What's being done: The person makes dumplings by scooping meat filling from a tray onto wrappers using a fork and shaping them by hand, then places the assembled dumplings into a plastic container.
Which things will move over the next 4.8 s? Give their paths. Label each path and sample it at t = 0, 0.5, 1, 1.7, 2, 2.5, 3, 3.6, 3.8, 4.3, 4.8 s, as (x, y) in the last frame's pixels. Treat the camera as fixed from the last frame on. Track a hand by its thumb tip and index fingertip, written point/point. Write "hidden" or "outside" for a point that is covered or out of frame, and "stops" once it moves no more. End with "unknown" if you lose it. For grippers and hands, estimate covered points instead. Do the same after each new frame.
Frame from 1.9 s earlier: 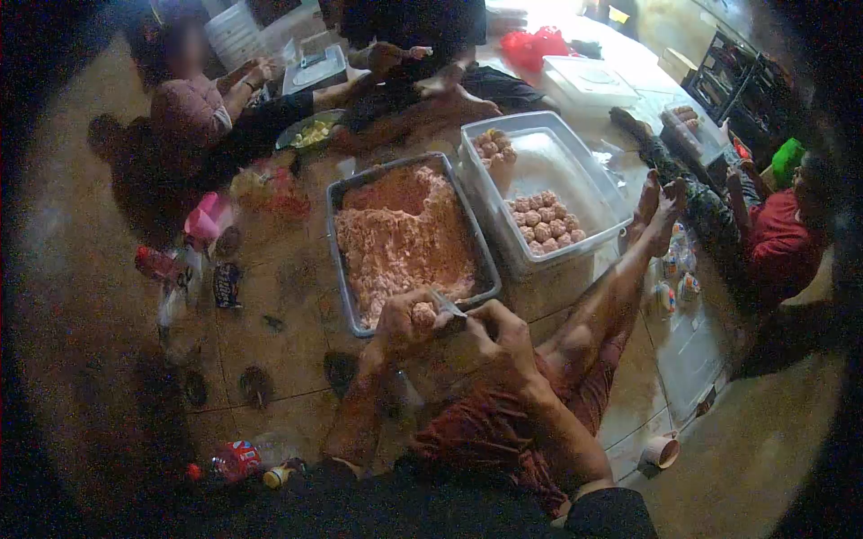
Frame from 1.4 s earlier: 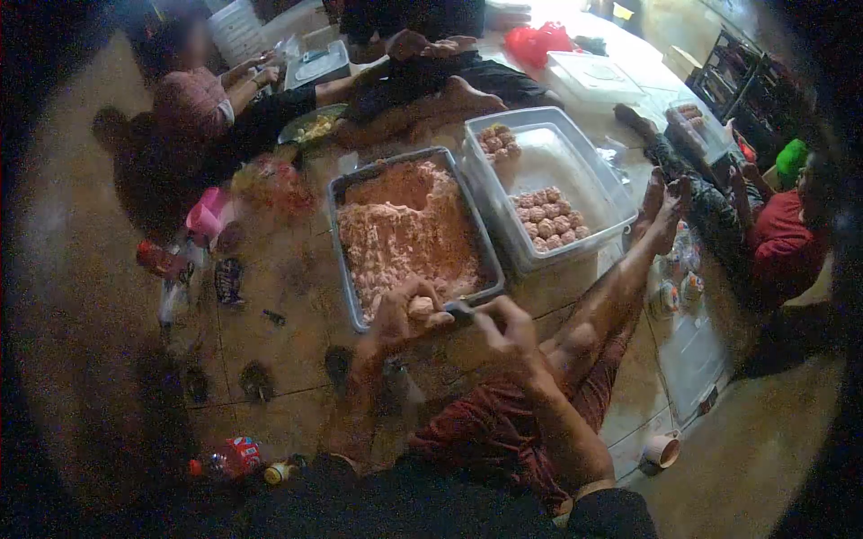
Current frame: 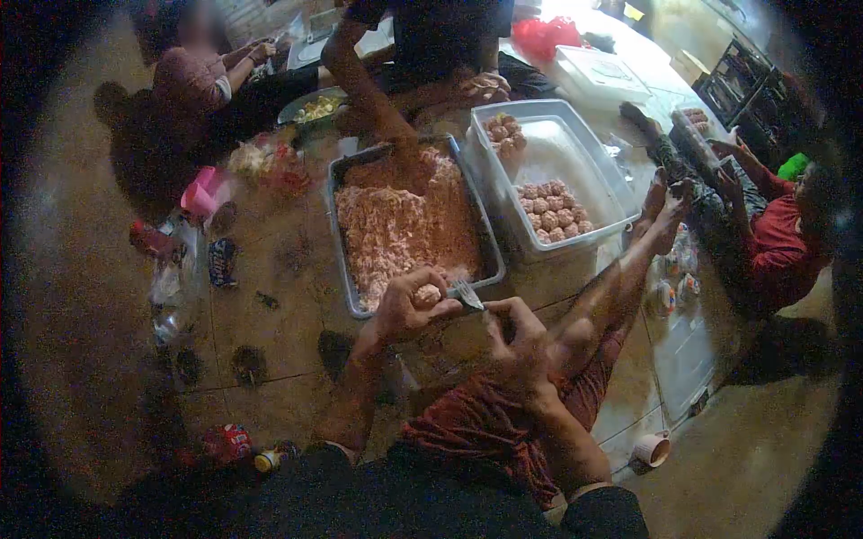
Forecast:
metal fork: (473, 299) (477, 312) (448, 311) (474, 307) (456, 261) (481, 260) (481, 260) (481, 260) (451, 251) hidden hidden
meat dumpling: (427, 295) (423, 292) (424, 294) (415, 296) (418, 300) (523, 255) (594, 223) stops
left hand: (457, 311)/(443, 294) (451, 305)/(440, 288) (457, 296)/(442, 290) (444, 298)/(432, 289) (450, 311)/(437, 291) (482, 282)/(478, 239) (465, 332)/(465, 312) (469, 349)/(467, 335) (466, 355)/(463, 341) (439, 350)/(429, 342) (429, 348)/(423, 341)
right hand: (488, 319)/(492, 310) (491, 330)/(493, 326) (478, 327)/(478, 319) (487, 317)/(485, 312) (485, 279)/(486, 267) (553, 230)/(554, 219) (594, 209)/(595, 219) (468, 247)/(472, 235) (462, 264)/(471, 261) (474, 204)/(465, 188) (467, 238)/(463, 233)

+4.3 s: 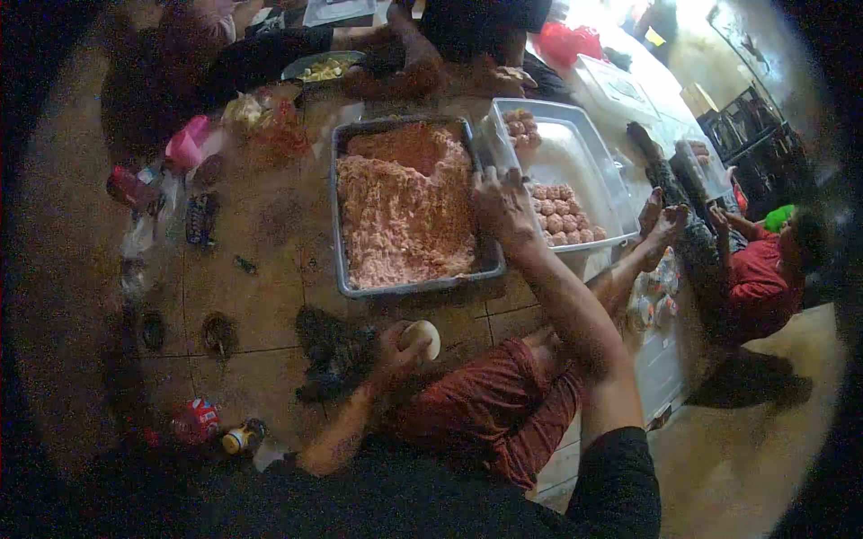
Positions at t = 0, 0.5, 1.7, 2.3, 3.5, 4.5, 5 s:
metal fork: hidden hidden (447, 269) (470, 283) (471, 282) (458, 307) (466, 306)
dumpling wrapper with meat filling: (422, 338) (413, 339) (431, 256) (423, 283) (422, 264) (429, 268) (431, 282)
left hand: (429, 338)/(418, 328) (419, 335)/(412, 327) (371, 225)/(440, 215) (381, 235)/(445, 252) (444, 279)/(429, 245) (466, 292)/(433, 260) (461, 294)/(444, 268)
right hand: (486, 195)/(481, 177) (470, 227)/(466, 221) (463, 285)/(458, 266) (494, 304)/(484, 285) (472, 301)/(465, 295) (459, 334)/(455, 316) (470, 333)/(464, 319)

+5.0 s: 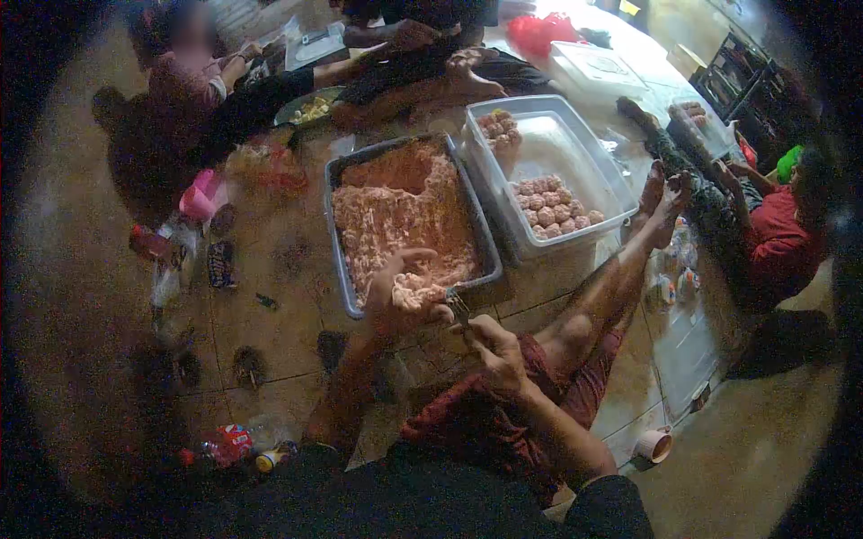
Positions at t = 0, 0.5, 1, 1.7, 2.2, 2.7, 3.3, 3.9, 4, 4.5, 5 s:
metal fork: (460, 311) (472, 302) (443, 293) (468, 285) (446, 285) (468, 285) (446, 298) (434, 294) (445, 289) (465, 282) (466, 283)
dumpling wrapper with meat filling: (415, 292) (412, 286) (416, 278) (414, 297) (426, 287) (427, 289) (417, 288) (412, 286) (415, 286) (442, 274) (442, 274)
left hand: (445, 300)/(427, 278) (446, 305)/(428, 265) (447, 281)/(424, 268) (438, 325)/(424, 288) (449, 292)/(437, 271) (453, 300)/(439, 288) (441, 300)/(432, 269) (443, 299)/(429, 281) (434, 296)/(424, 282) (470, 289)/(460, 267) (468, 280)/(458, 269)
right hand: (468, 337)/(459, 324) (480, 333)/(474, 319) (463, 328)/(457, 302) (482, 292)/(481, 283) (470, 295)/(471, 288) (489, 298)/(489, 289) (474, 320)/(467, 305) (460, 319)/(455, 303) (469, 320)/(464, 300) (490, 305)/(488, 291) (491, 307)/(488, 294)

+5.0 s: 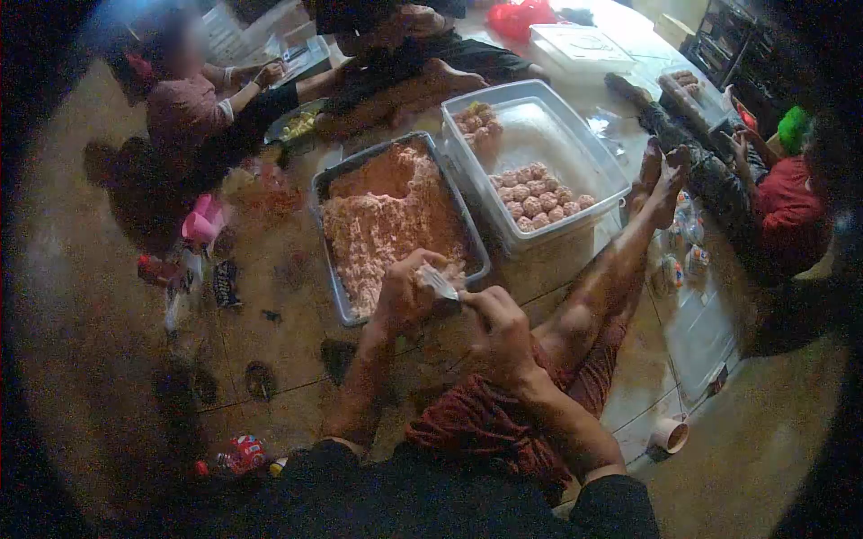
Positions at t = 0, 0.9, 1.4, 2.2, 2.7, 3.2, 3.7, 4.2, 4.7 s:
metal fork: (444, 286) (465, 271) (540, 320) (552, 322) (435, 223) (431, 236) (427, 250) (423, 264) (404, 281)
dumpling wrapper with meat filling: (425, 278) (404, 270) (540, 178) (564, 186) (574, 190) stops
dumpling wrapper with meat filling: hidden hidden hidden hidden hidden hidden (441, 351) (416, 333) (371, 289)
left hand: (449, 281)/(440, 271) (347, 247)/(414, 261) (551, 201)/(548, 181) (593, 161)/(584, 153) (456, 366)/(458, 352) (462, 347)/(461, 338) (457, 354)/(451, 344) (410, 318)/(411, 314) (326, 265)/(384, 243)
right hand: (472, 308)/(467, 294) (485, 289)/(484, 280) (547, 340)/(542, 332) (555, 345)/(551, 338) (455, 226)/(448, 217) (459, 250)/(469, 249) (456, 246)/(456, 244) (437, 258)/(437, 251) (427, 288)/(420, 278)

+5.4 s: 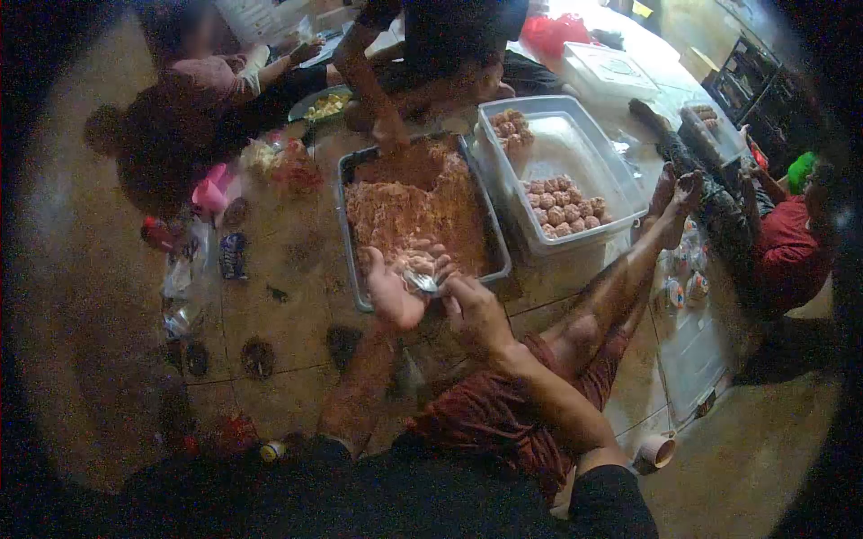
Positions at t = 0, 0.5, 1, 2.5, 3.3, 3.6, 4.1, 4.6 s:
metal fork: (426, 283) (440, 276) (429, 289) (450, 287) (461, 286) (462, 297) (455, 303) hidden
dumpling wrapper with meat filling: (411, 271) (407, 276) (409, 287) (426, 280) (414, 267) (411, 272) (422, 275) (427, 267)
left hand: (364, 246)/(424, 238) (358, 254)/(411, 243) (365, 258)/(418, 257) (464, 298)/(448, 283) (445, 290)/(431, 264) (451, 295)/(433, 265) (458, 298)/(442, 274) (466, 276)/(443, 269)
right hand: (449, 295)/(448, 286) (463, 292)/(457, 280) (458, 308)/(450, 293) (468, 298)/(460, 286) (468, 317)/(464, 294) (466, 320)/(457, 311) (466, 320)/(460, 303) (453, 313)/(451, 295)

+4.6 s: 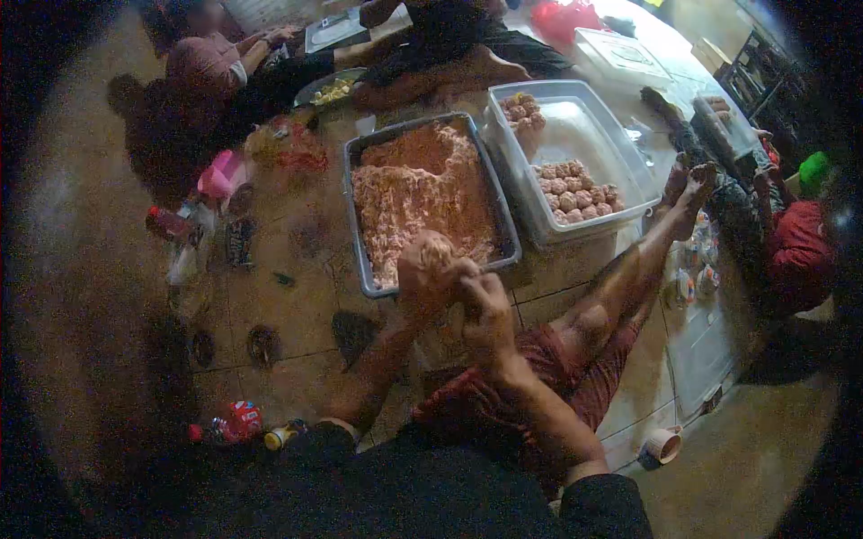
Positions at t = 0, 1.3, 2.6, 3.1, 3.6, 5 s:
metal fork: hidden (483, 266) (484, 275) (457, 257) (503, 281) (472, 285)
dumpling wrapper with meat filling: (434, 252) (417, 259) (417, 266) (430, 269) (427, 272) (439, 276)
left hand: (475, 261)/(451, 254) (450, 272)/(430, 257) (452, 287)/(442, 261) (457, 272)/(439, 264) (458, 290)/(447, 274) (464, 286)/(452, 278)
right hand: (460, 299)/(459, 281) (499, 284)/(502, 278) (512, 293)/(518, 289) (478, 282)/(480, 275) (518, 300)/(519, 293) (498, 304)/(497, 297)

